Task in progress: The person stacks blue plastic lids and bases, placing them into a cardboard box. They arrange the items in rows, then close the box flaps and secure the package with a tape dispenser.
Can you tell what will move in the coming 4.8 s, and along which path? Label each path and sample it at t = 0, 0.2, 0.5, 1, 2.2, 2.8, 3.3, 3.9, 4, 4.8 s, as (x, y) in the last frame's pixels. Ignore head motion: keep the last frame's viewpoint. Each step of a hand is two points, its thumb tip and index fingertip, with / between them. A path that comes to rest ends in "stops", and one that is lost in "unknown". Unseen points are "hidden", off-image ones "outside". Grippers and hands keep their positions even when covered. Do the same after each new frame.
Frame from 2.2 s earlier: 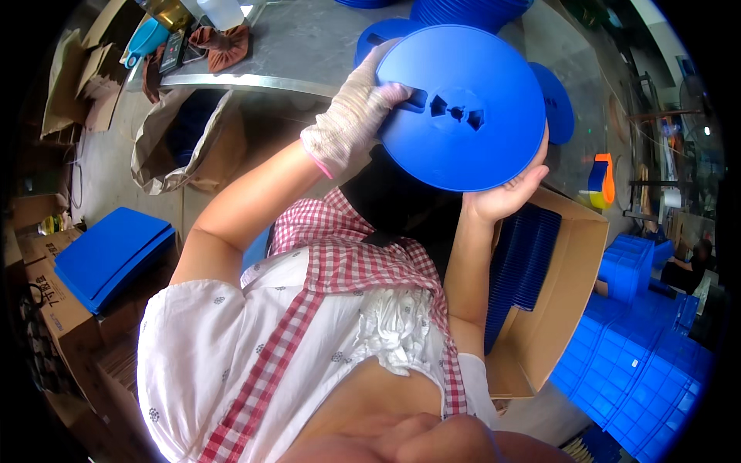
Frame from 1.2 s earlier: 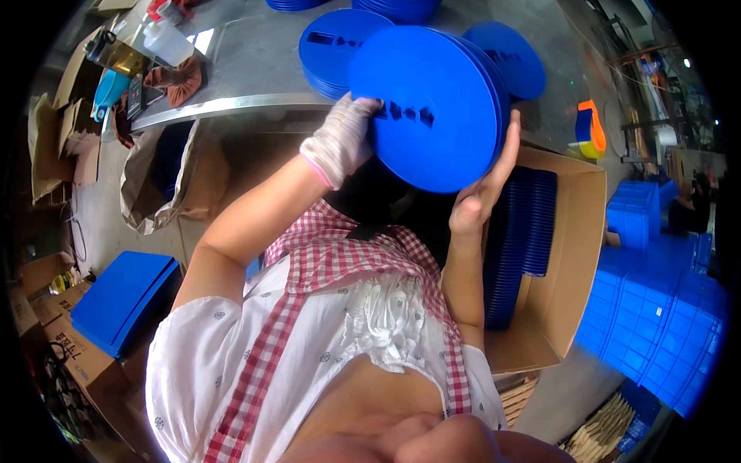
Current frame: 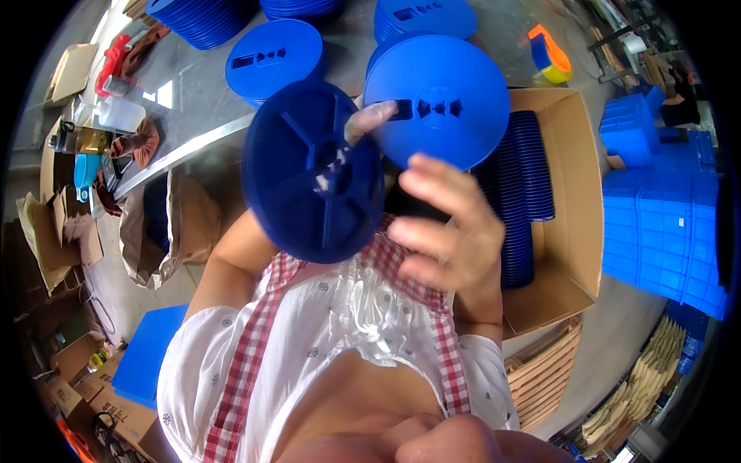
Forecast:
stack of blue plastic discs: (417, 116) (419, 118) (409, 128) (404, 129) (384, 134) (361, 167) (360, 179) (356, 158) (358, 166) (394, 162)
left hand: (385, 143)/(388, 119) (385, 118)/(387, 116) (374, 119)/(378, 115) (365, 123)/(373, 118) (372, 110)/(381, 126) (360, 116)/(375, 129) (324, 152)/(345, 164) (333, 114)/(361, 125) (349, 104)/(376, 116) (362, 100)/(387, 116)
right hand: (416, 245)/(412, 211) (515, 158)/(537, 132) (439, 197)/(471, 155) (491, 164)/(524, 137) (499, 148)/(525, 119) (457, 126)/(475, 62) (404, 135)/(428, 80) (491, 156)/(514, 87) (488, 158)/(514, 90) (485, 168)/(508, 101)

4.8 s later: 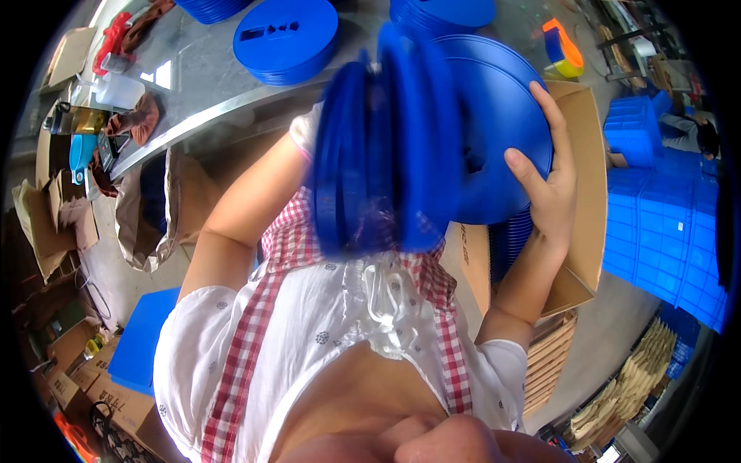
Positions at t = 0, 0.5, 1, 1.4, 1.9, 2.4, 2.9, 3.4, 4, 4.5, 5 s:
stack of blue plastic discs: (411, 141) (437, 155) (372, 135) (376, 160) (366, 136) (351, 123) (345, 136) (341, 138) (384, 132) (508, 168) (533, 240)
left hand: (377, 77)/(401, 94) (408, 90)/(421, 93) (362, 80)/(394, 94) (350, 96)/(386, 105) (346, 92)/(382, 94) (352, 79)/(389, 76) (357, 92)/(389, 82) (358, 95)/(379, 86) (438, 95)/(459, 99) (517, 130)/(538, 158) (525, 218)/(513, 225)
right hand: (506, 151)/(530, 87) (506, 153)/(524, 89) (520, 142)/(535, 86) (523, 136)/(522, 72) (528, 134)/(549, 108) (528, 151)/(557, 121) (409, 231)/(422, 193) (532, 140)/(544, 109) (413, 263)/(430, 204) (452, 216)/(526, 180) (566, 267)/(572, 254)

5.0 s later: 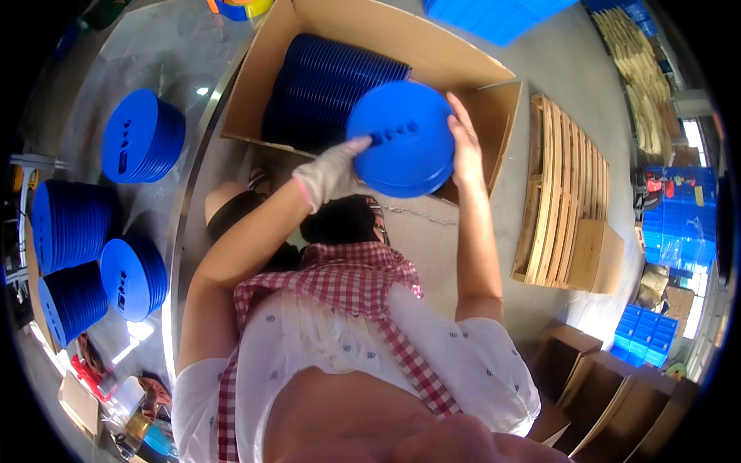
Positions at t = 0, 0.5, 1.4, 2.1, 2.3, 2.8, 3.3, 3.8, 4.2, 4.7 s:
stack of blue plastic discs: (403, 138) (447, 116) (421, 93) hidden hidden hidden hidden hidden hidden hidden
stack of blue plastic discs: (132, 278) (132, 278) (132, 278) (132, 278) (132, 278) (144, 255) (146, 273) (141, 271) (108, 316) (240, 138)
left hand: (373, 138)/(381, 146) (422, 112)/(437, 134) (426, 117)/(430, 143) (222, 223)/(236, 209) (144, 319)/(141, 306) (130, 287)/(139, 287) (134, 300)/(138, 300) (126, 298)/(127, 296) (94, 333)/(90, 318) (225, 159)/(242, 146)
right hand: (451, 116)/(445, 96) (461, 83)/(454, 84) (424, 69)/(435, 69) (287, 148)/(276, 144) (260, 211)/(253, 208) (283, 227)/(276, 219) (273, 241)/(263, 232) (276, 234)/(267, 224) (242, 216)/(229, 194) (289, 220)/(316, 136)

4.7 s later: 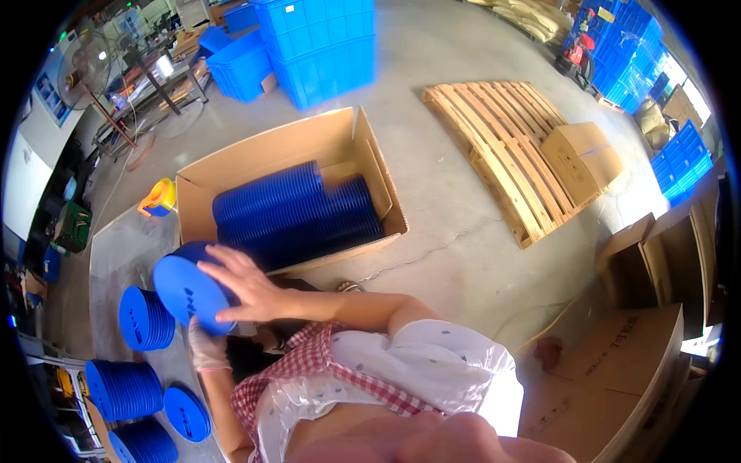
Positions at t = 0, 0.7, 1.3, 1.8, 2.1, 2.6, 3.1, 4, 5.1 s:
stack of blue plastic discs: (197, 289) (216, 284) (189, 310) (191, 322) (197, 334) (209, 341) (204, 363) (218, 379) (212, 370)
left hand: (198, 308)/(207, 295) (206, 312)/(213, 294) (177, 338)/(178, 322) (189, 381)/(179, 351) (189, 378)/(180, 347) (191, 381)/(183, 349) (191, 386)/(186, 355) (185, 382)/(183, 352) (175, 345)/(178, 327)
right hand: (221, 319)/(204, 263) (223, 266)/(216, 239) (201, 326)/(177, 291) (201, 312)/(183, 284) (204, 290)/(190, 257) (206, 285)/(192, 252) (213, 267)/(204, 236) (218, 270)/(208, 248) (243, 362)/(212, 350)

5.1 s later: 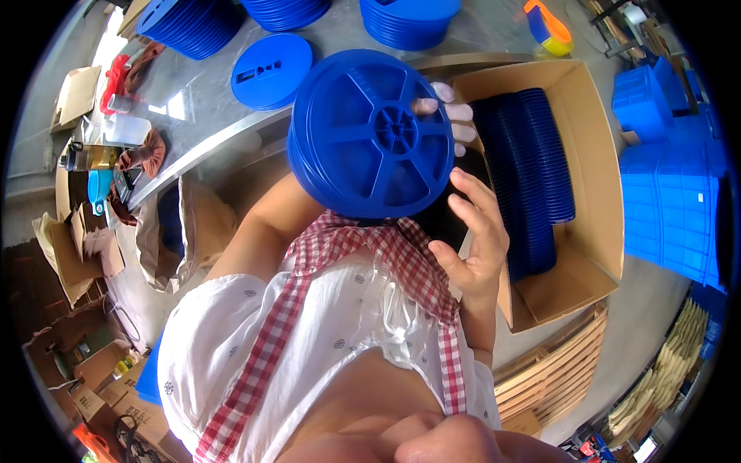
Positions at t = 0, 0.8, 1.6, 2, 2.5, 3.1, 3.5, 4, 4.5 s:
stack of blue plastic discs: (370, 134) (506, 167) (552, 262) (560, 260) (563, 245) (556, 234) hidden hidden hidden
left hand: (425, 99)/(451, 102) (486, 137)/(493, 134) (545, 247)/(531, 258) (550, 241)/(540, 262) (554, 233)/(539, 258) (529, 222)/(515, 229) (396, 121)/(402, 119) (241, 82)/(234, 83) (238, 73)/(223, 63)
right hand: (427, 241)/(446, 196) (515, 198)/(561, 183) (577, 266)/(576, 257) (580, 249)/(580, 249) (579, 230)/(579, 235) (559, 245)/(565, 243) (553, 197)/(555, 190) (424, 176)/(418, 163) (440, 175)/(435, 163)

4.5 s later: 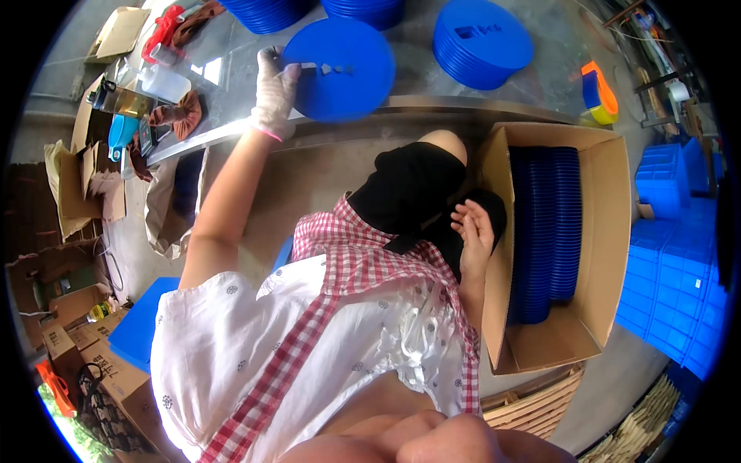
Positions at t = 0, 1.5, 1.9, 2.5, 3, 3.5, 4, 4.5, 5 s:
blue plastic disc: (337, 68) (400, 180) (409, 148) (450, 145) (442, 144) (449, 147) (451, 148) (452, 148) (473, 171)
blue plastic disc: (339, 73) (527, 184) (568, 295) (559, 322) (571, 319) (567, 324) (558, 322) (565, 309) hidden
left hand: (299, 61)/(284, 47) (454, 198)/(477, 180) (478, 152)/(489, 152) (506, 159)/(522, 169) (490, 155)/(509, 163) (496, 165)/(514, 174) (496, 169)/(512, 181) (499, 174)/(514, 187) (511, 194)/(518, 192)
right hand: (467, 214)/(465, 201) (542, 229)/(575, 214) (566, 312)/(585, 324) (551, 334)/(564, 330) (564, 329)/(577, 327) (556, 335)/(569, 332) (549, 334)/(562, 331) (561, 309)/(579, 307) (519, 281)/(563, 256)

